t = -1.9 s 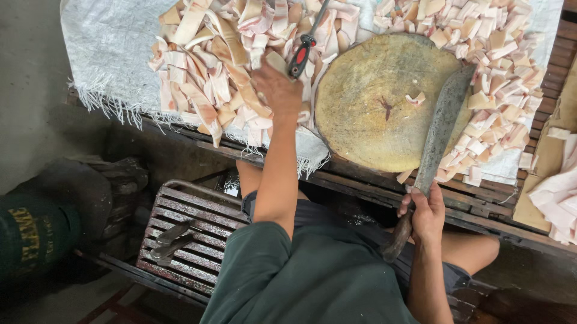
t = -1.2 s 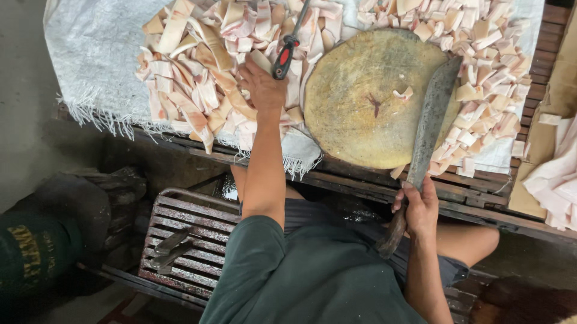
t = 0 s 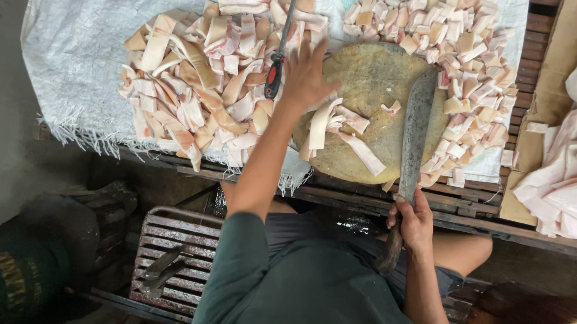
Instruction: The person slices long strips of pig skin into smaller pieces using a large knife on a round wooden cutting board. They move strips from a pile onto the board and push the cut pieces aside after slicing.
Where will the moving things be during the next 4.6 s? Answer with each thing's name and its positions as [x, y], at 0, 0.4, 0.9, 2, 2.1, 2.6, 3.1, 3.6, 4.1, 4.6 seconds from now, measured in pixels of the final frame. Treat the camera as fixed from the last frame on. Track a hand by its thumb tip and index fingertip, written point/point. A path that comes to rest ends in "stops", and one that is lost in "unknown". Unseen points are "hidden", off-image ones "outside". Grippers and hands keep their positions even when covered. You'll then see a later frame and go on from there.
large machete-like knife: [410, 167] [410, 166] [414, 164] [459, 169] [457, 170] [437, 183] [390, 192] [378, 199] [430, 196] [427, 183]
long pale pink pig skin strip: [362, 153] [362, 153] [362, 153] [362, 153] [362, 153] [404, 154] [399, 160] [399, 160] [399, 162] [403, 163]
folded pinkish pig skin strip: [352, 119] [352, 119] [352, 119] [366, 131] [362, 130] [371, 135] stops
short white pig skin strip: hidden hidden hidden hidden hidden hidden [354, 147] [355, 194] hidden hidden
curved white pig skin strip: hidden hidden [324, 37] [297, 105] stops
left hand: [337, 86]/[323, 42] [324, 40]/[316, 16] [312, 47]/[314, 29] [362, 162]/[366, 146] [365, 162]/[369, 144] [394, 141]/[394, 131] [346, 159]/[346, 144] [362, 184]/[366, 181] [373, 159]/[382, 142] [386, 169]/[387, 153]
right hand: [399, 199]/[400, 183] [401, 198]/[403, 182] [403, 196]/[404, 180] [458, 211]/[472, 186] [457, 212]/[474, 188] [432, 226]/[449, 202] [396, 244]/[407, 218] [391, 262]/[398, 232] [425, 246]/[444, 223] [430, 247]/[441, 222]

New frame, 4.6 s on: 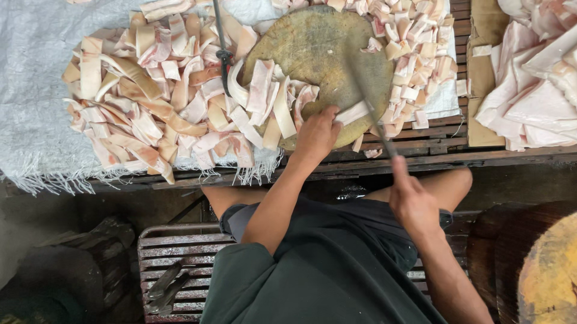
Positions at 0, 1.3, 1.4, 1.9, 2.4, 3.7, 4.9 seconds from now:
large machete-like knife: [379, 126] [391, 133] [382, 142] [392, 131] [431, 117] [378, 141] [394, 123]
long cream pig skin strip: [283, 108] [283, 108] [283, 108] [283, 108] [283, 108] [283, 108] [340, 106]
left hand: [340, 124]/[337, 109] [319, 123]/[311, 105] [310, 125]/[301, 103] [331, 125]/[333, 105] [331, 142]/[332, 126] [340, 129]/[337, 119] [323, 119]/[325, 104]
right hand: [398, 185]/[400, 158] [402, 192]/[414, 165] [397, 198]/[406, 170] [404, 174]/[410, 148] [426, 186]/[448, 167] [399, 195]/[403, 166] [408, 167]/[413, 141]

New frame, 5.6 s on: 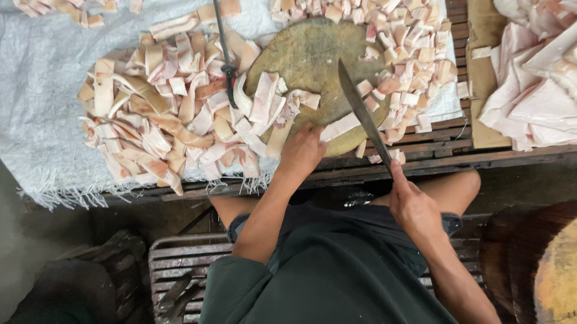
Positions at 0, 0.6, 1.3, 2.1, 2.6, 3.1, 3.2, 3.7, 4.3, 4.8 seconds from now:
large machete-like knife: [375, 138] [385, 136] [394, 123] [373, 140] [383, 137] [387, 142] [387, 139] [431, 112] [427, 115] [423, 126]
folded pinkish pig skin strip: [307, 99] [307, 99] [307, 99] [302, 100] [305, 101] [344, 116] [338, 125] [337, 117] [337, 122] [338, 123]
left hand: [323, 145]/[320, 130] [329, 139]/[328, 127] [337, 135]/[331, 118] [308, 119]/[308, 99] [302, 101]/[297, 93] [351, 112]/[348, 113] [348, 119]/[342, 116] [336, 141]/[317, 109] [318, 144]/[313, 129] [319, 142]/[314, 134]
right hand: [395, 186]/[395, 160] [405, 186]/[409, 157] [400, 191]/[411, 168] [392, 196]/[398, 168] [399, 181]/[403, 156] [397, 178]/[403, 152] [398, 177]/[404, 152] [422, 183]/[447, 169] [420, 185]/[442, 166] [421, 193]/[440, 173]

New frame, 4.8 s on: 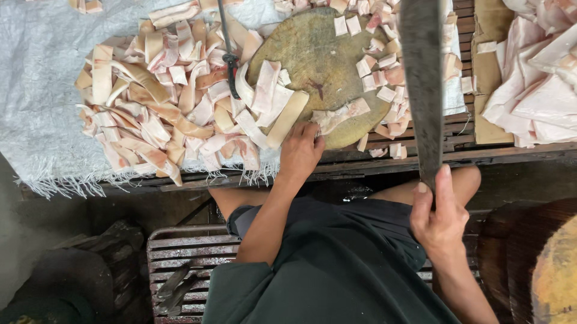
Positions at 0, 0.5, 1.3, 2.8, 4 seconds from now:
large machete-like knife: [428, 121] [414, 124] [352, 141] [345, 150] [414, 123]
folded pinkish pig skin strip: [341, 117] [335, 117] [328, 117] [326, 129] [349, 108]
left hand: [321, 136]/[317, 129] [324, 137]/[320, 129] [323, 137]/[320, 128] [323, 142]/[318, 134] [376, 136]/[351, 95]
right hand: [424, 190]/[445, 170] [420, 197]/[435, 174] [374, 193]/[375, 166] [370, 194]/[369, 168] [406, 172]/[428, 147]

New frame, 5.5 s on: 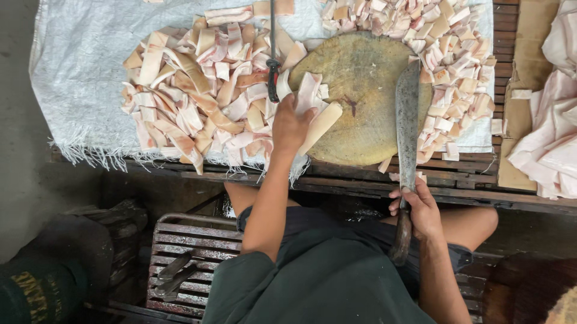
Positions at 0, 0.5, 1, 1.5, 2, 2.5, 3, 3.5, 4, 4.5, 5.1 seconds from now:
large machete-like knife: [407, 162] [433, 146] [479, 138] [460, 136] [449, 144] [434, 142] [429, 145] [383, 176] [424, 143] [458, 138] [441, 142]
wide pink pig skin strip: [307, 94] [370, 138] [373, 146] [369, 143] [367, 143] [365, 144] [363, 147] [357, 149] hidden hidden hidden
long tan pig skin strip: [320, 127] [320, 127] [320, 127] [320, 127] [320, 127] [320, 127] [320, 127] [325, 123] [355, 121] [373, 138] [368, 141]
left hand: [311, 112]/[293, 94] [357, 139]/[359, 129] [352, 164]/[355, 140] [356, 158]/[355, 147] [359, 159]/[357, 146] [362, 160]/[355, 149] [365, 167]/[354, 151] [319, 145]/[310, 128] [348, 137]/[352, 124] [338, 155]/[355, 144] [343, 155]/[348, 147]
right hand: [406, 190]/[400, 176] [422, 200]/[446, 172] [443, 209]/[472, 194] [439, 209]/[465, 190] [430, 211]/[453, 193] [423, 212]/[442, 192] [420, 220]/[439, 197] [407, 233]/[413, 203] [432, 191]/[442, 166] [446, 204]/[471, 184] [431, 211]/[449, 188]

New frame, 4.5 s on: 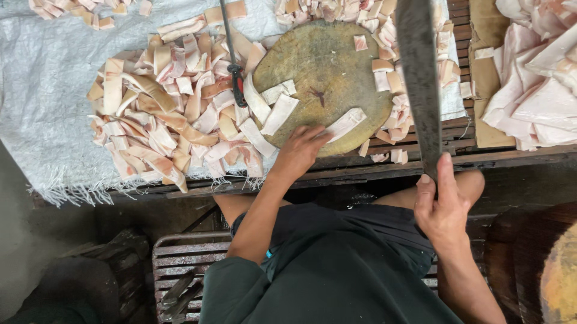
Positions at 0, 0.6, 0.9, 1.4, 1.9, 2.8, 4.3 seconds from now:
large machete-like knife: [425, 112] [409, 119] [378, 129] [364, 136] [362, 137] [370, 149] [362, 138]
long tan pig skin strip: [343, 126] [338, 130] [335, 129] [332, 133] [334, 131] [343, 123] hidden
flat white pig skin strip: [279, 114] [279, 114] [279, 114] [279, 114] [279, 114] [287, 112] [336, 133]
left hand: [315, 149]/[329, 135] [320, 148]/[322, 139] [320, 146]/[322, 138] [321, 147]/[322, 138] [326, 144]/[326, 140] [286, 124]/[278, 112] [331, 142]/[327, 130]
right hand: [424, 179]/[444, 156] [412, 188]/[424, 163] [402, 189]/[404, 159] [393, 193]/[393, 165] [390, 195]/[392, 168] [397, 193]/[399, 167] [391, 194]/[390, 164]

